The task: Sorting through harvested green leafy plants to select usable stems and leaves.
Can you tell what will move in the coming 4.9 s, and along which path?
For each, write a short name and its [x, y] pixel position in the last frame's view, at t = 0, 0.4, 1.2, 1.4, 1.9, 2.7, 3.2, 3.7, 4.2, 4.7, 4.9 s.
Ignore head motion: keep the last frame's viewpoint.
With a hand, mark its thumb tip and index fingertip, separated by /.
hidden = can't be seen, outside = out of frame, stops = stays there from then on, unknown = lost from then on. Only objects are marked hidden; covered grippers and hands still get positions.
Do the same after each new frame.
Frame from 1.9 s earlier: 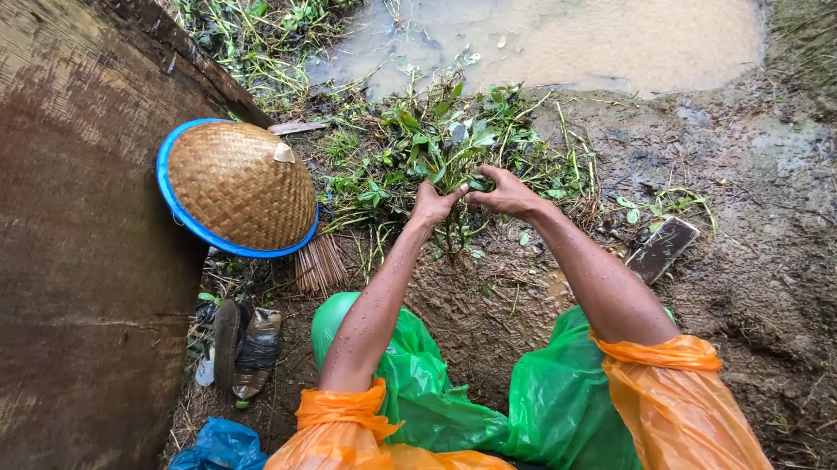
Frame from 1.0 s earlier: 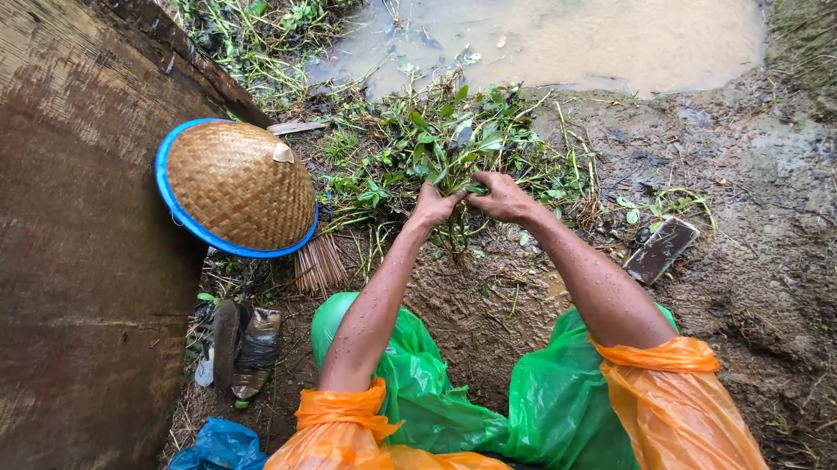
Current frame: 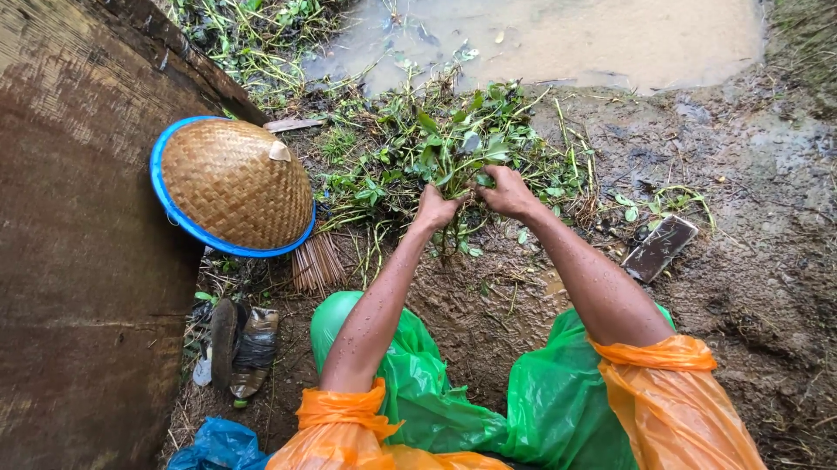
right hand: [471, 192]/[473, 186] [471, 192]/[468, 192] [474, 201]/[469, 198] [476, 194]/[464, 187] [472, 193]/[468, 194] [476, 186]/[473, 182] [469, 182]/[474, 181] [474, 188]/[478, 191] [473, 204]/[480, 200] [484, 196]/[489, 194] [479, 187]/[480, 187]

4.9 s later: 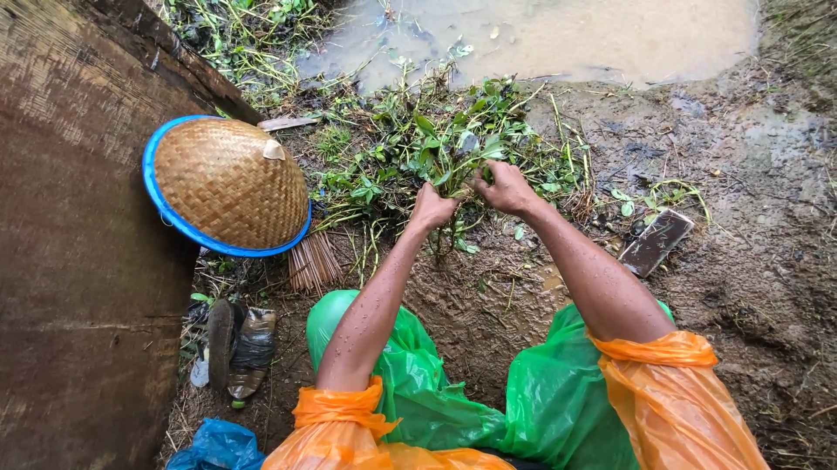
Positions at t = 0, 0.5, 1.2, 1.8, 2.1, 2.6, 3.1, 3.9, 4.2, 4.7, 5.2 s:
bunch of leafy green stems: [454, 166] [451, 164] [457, 164] [448, 162] [449, 161] [448, 160] [450, 161] [438, 157] [434, 157] [456, 162] [465, 175]
left hand: [464, 200]/[455, 197] [463, 196]/[455, 191] [468, 198]/[461, 188] [463, 183]/[455, 180] [463, 186]/[457, 183] [461, 187]/[452, 184] [463, 184]/[457, 184] [448, 176]/[444, 182] [451, 178]/[449, 178] [469, 193]/[458, 189] [474, 210]/[462, 203]
right hand: [475, 186]/[476, 186] [469, 192]/[470, 193] [471, 192]/[475, 192] [469, 189]/[471, 189] [470, 189]/[472, 186] [466, 191]/[470, 188] [466, 195]/[468, 198] [460, 190]/[465, 189] [469, 187]/[471, 187] [471, 192]/[473, 186] [485, 210]/[488, 194]

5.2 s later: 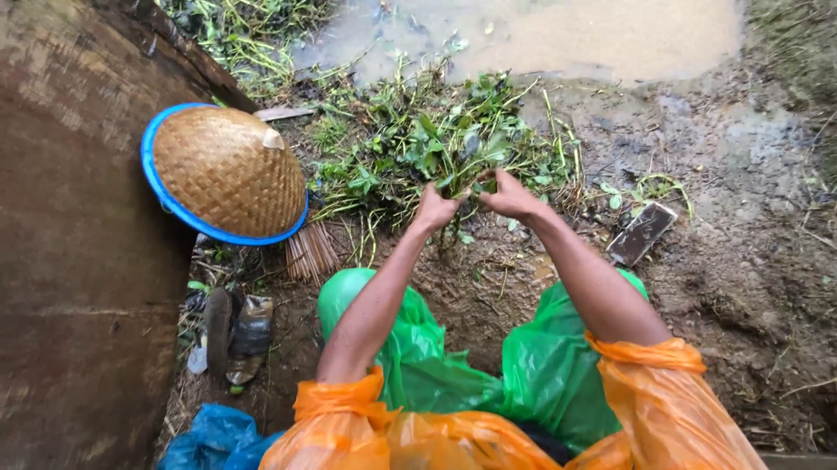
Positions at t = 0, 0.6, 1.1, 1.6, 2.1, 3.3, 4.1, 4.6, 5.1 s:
bunch of leafy green stems: [459, 166] [467, 173] [461, 169] [450, 166] [452, 165] [449, 163] [427, 154] stops
left hand: [468, 200]/[456, 193] [476, 207]/[462, 195] [471, 212]/[463, 201] [465, 195]/[455, 197] [466, 199]/[458, 192] [455, 193]/[449, 195] [451, 178]/[443, 173] [450, 184]/[443, 178] [451, 185]/[440, 178]
right hand: [479, 200]/[481, 184] [479, 209]/[476, 196] [468, 201]/[467, 198] [460, 186]/[470, 176] [472, 182]/[469, 178] [469, 192]/[467, 188] [457, 178]/[448, 176] [451, 169]/[450, 168] [455, 172]/[457, 171]

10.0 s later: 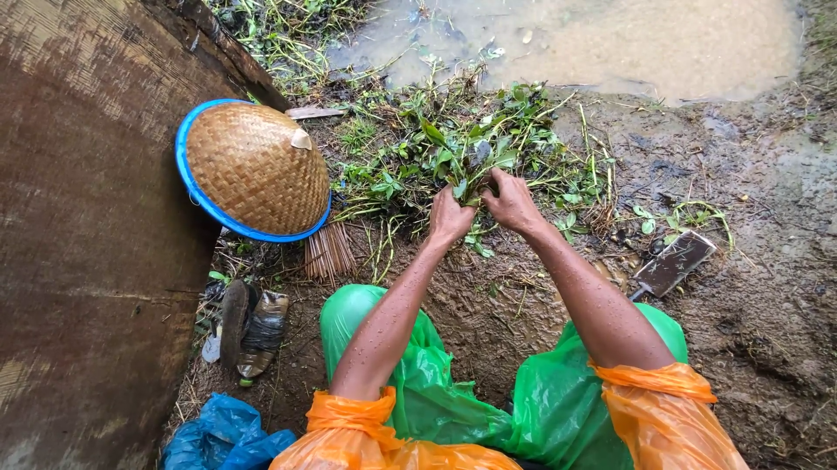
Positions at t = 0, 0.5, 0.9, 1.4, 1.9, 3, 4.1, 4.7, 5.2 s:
right hand: [483, 195]/[482, 189] [484, 200]/[488, 191] [483, 202]/[489, 191] [499, 193]/[500, 185] [490, 192]/[488, 181] [479, 202]/[475, 194] [481, 183]/[484, 181] [485, 178]/[485, 176] [484, 180]/[482, 173]

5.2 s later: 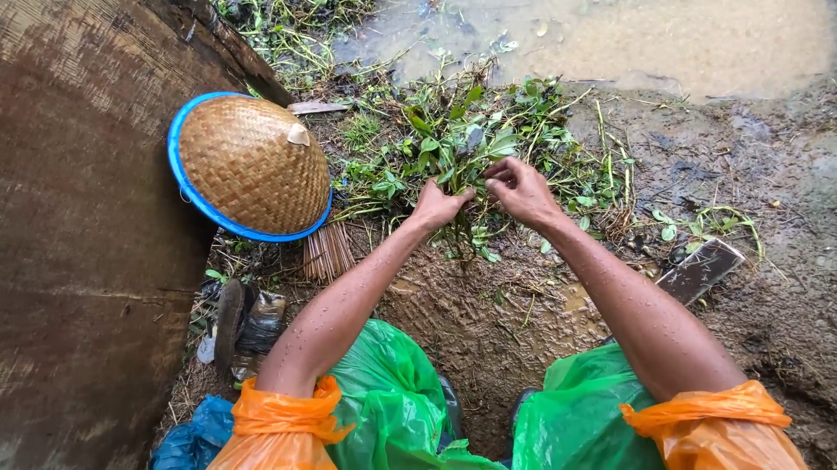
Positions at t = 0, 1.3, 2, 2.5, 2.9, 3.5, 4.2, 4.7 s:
left hand: [468, 196]/[462, 196] [474, 212]/[470, 208] [466, 198]/[465, 193] [461, 193]/[458, 191] [460, 194]/[458, 194] [466, 194]/[464, 197] [473, 206]/[473, 205] [468, 196]/[465, 193]
right hand: [490, 182]/[489, 174] [490, 211]/[487, 210] [480, 201]/[482, 188] [481, 200]/[481, 188] [481, 199]/[482, 195] [482, 196]/[479, 196] [491, 206]/[487, 209] [490, 184]/[485, 181]

